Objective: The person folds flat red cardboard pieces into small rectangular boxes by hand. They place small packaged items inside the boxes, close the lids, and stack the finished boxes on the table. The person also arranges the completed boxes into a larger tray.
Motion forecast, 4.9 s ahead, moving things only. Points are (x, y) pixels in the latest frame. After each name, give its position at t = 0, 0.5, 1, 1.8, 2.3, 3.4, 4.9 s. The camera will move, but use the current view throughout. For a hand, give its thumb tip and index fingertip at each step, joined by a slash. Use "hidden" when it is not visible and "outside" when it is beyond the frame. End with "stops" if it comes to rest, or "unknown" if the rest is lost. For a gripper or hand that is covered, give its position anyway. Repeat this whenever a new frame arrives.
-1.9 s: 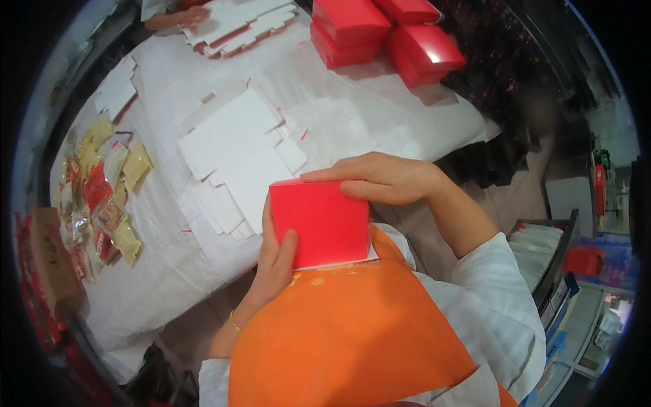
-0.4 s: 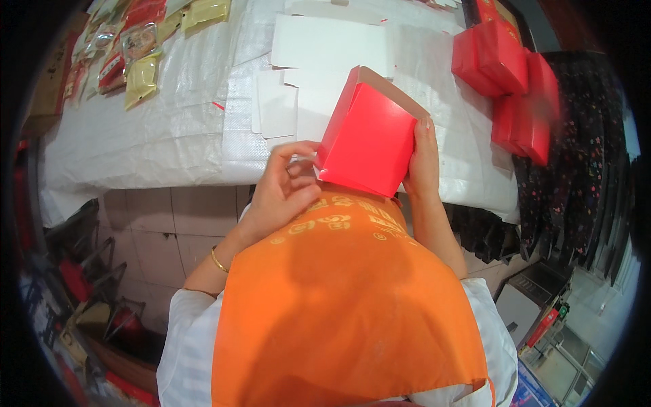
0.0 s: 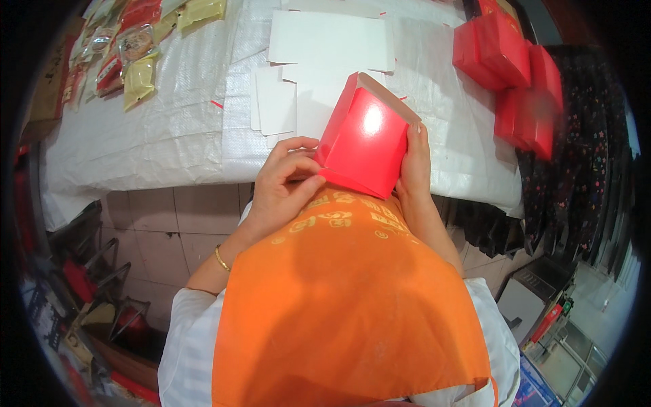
red cardboard box: (366, 137) (364, 137) (342, 128) (344, 176) (349, 179) (356, 189) (358, 182)
left hand: (320, 178)/(319, 172) (314, 169)/(314, 162) (309, 114)/(279, 70) (341, 147)/(342, 125) (351, 154)/(358, 126) (369, 151)/(368, 133) (374, 150)/(376, 131)
right hand: (416, 122)/(402, 116) (413, 125)/(401, 118) (390, 139)/(381, 129) (386, 98)/(362, 104) (384, 105)/(359, 109) (381, 118)/(378, 117) (406, 132)/(414, 127)

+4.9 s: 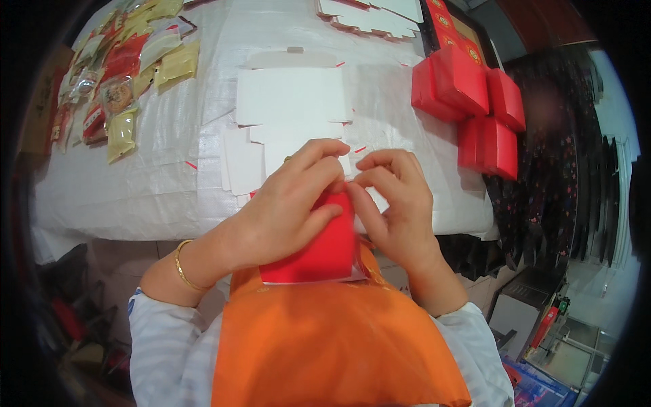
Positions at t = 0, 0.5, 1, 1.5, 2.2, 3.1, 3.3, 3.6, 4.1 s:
red cardboard box: (317, 239) (315, 240) (314, 243) (314, 246) (336, 126) (314, 206) (315, 204) (296, 202) (189, 188)
left hand: (330, 208)/(329, 192) (329, 211)/(328, 195) (329, 215)/(336, 191) (330, 217)/(340, 196) (247, 183)/(230, 149) (288, 196)/(263, 148) (293, 205)/(263, 153) (276, 204)/(239, 158) (165, 193)/(158, 180)
right hand: (359, 187)/(365, 183) (362, 203)/(361, 192) (385, 202)/(363, 193) (365, 206)/(361, 195) (377, 139)/(369, 119) (351, 177)/(353, 149) (349, 174)/(351, 148) (322, 171)/(324, 149) (191, 86)/(179, 53)

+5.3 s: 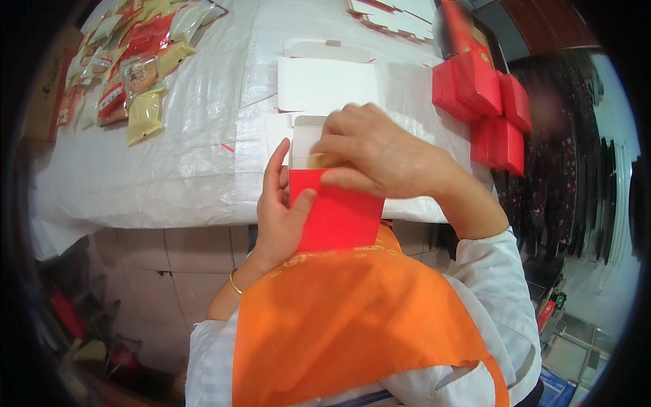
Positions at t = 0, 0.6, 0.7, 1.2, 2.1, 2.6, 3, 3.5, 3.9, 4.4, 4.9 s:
red cardboard box: (336, 203) (359, 207) (362, 207) (372, 216) (381, 224) (373, 217) (374, 218) (376, 220) (380, 221) (370, 213) (363, 202)
yellow snack packet: (320, 162) (351, 184) (356, 188) (381, 207) (385, 223) hidden hidden hidden hidden hidden hidden
left hand: (312, 190)/(283, 141) (327, 197)/(326, 175) (327, 187)/(329, 182) (332, 201)/(320, 204) (346, 193)/(339, 199) (337, 181)/(337, 170) (338, 185)/(353, 171) (344, 192)/(361, 180) (343, 200)/(362, 185) (342, 187)/(350, 178) (343, 187)/(327, 149)
right hand: (333, 172)/(329, 153) (411, 185)/(388, 188) (409, 184)/(390, 189) (424, 198)/(407, 194) (430, 209)/(414, 207) (414, 184)/(400, 174) (413, 189)/(401, 177) (415, 201)/(401, 188) (417, 209)/(396, 193) (395, 204)/(391, 178) (380, 198)/(396, 166)

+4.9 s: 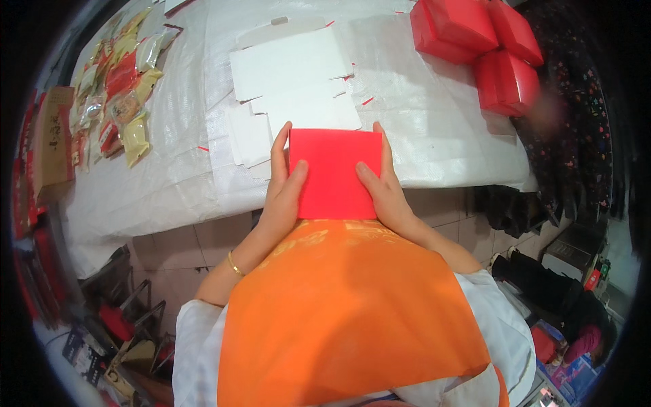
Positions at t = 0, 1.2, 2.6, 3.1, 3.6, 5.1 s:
red cardboard box: (336, 174) (525, 78) stops
red and white cardboard box blank: (295, 83) (295, 83) (295, 83) (288, 93) (304, 88) (275, 100)
left hand: (303, 163)/(285, 127) (264, 131)/(246, 105) (255, 113)/(235, 89) unknown
right hand: (354, 167)/(377, 127) (412, 73)/(411, 61) (340, 67)/(346, 45) (341, 62)/(342, 44) (352, 46)/(359, 51) (299, 96)/(291, 85)

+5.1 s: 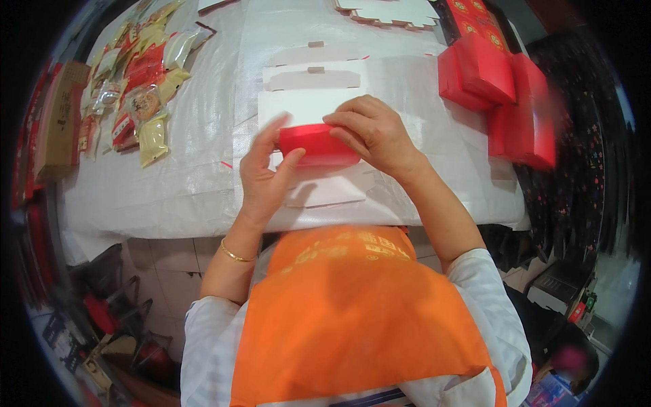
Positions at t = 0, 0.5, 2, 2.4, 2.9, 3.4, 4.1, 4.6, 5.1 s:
red and white cardboard box blank: (317, 137) (315, 136) (320, 142) (314, 135) (316, 156) (335, 217) (310, 236) stops
left hand: (299, 151)/(289, 123) (301, 155)/(302, 147) (300, 164)/(297, 152) (302, 166)/(300, 153) (295, 181)/(291, 163) (310, 225)/(306, 203) (294, 238)/(285, 218) (294, 236)/(284, 215) (281, 232)/(295, 216)
right hand: (335, 132)/(329, 120) (327, 159)/(332, 155) (301, 130)/(314, 138) (299, 156)/(298, 151) (290, 161)/(291, 157) (326, 179)/(321, 173) (310, 202)/(305, 196) (319, 204)/(313, 199) (322, 207)/(299, 206)

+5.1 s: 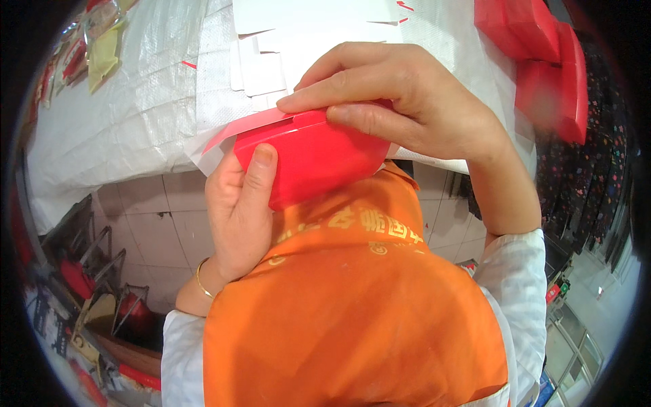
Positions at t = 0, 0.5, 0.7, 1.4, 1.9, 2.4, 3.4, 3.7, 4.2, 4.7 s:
red and white cardboard box blank: (310, 153) (307, 153) (308, 153) (309, 147) (307, 152) (312, 142) (312, 146) (328, 119) (325, 67) (350, 116)
left hand: (261, 149)/(285, 126) (252, 146)/(284, 127) (253, 147)/(283, 129) (252, 140)/(286, 126) (254, 145)/(281, 139) (279, 137)/(295, 121) (271, 130)/(290, 138) (260, 85)/(263, 75) (258, 78)/(241, 39) (214, 94)/(259, 114)
right hand: (337, 109)/(296, 104) (333, 118)/(322, 113) (336, 119)/(322, 114) (337, 118)/(316, 107) (330, 125)/(294, 115) (340, 122)/(328, 116) (350, 127)/(328, 120) (343, 88)/(292, 35) (402, 50)/(387, 0) (426, 86)/(417, 92)

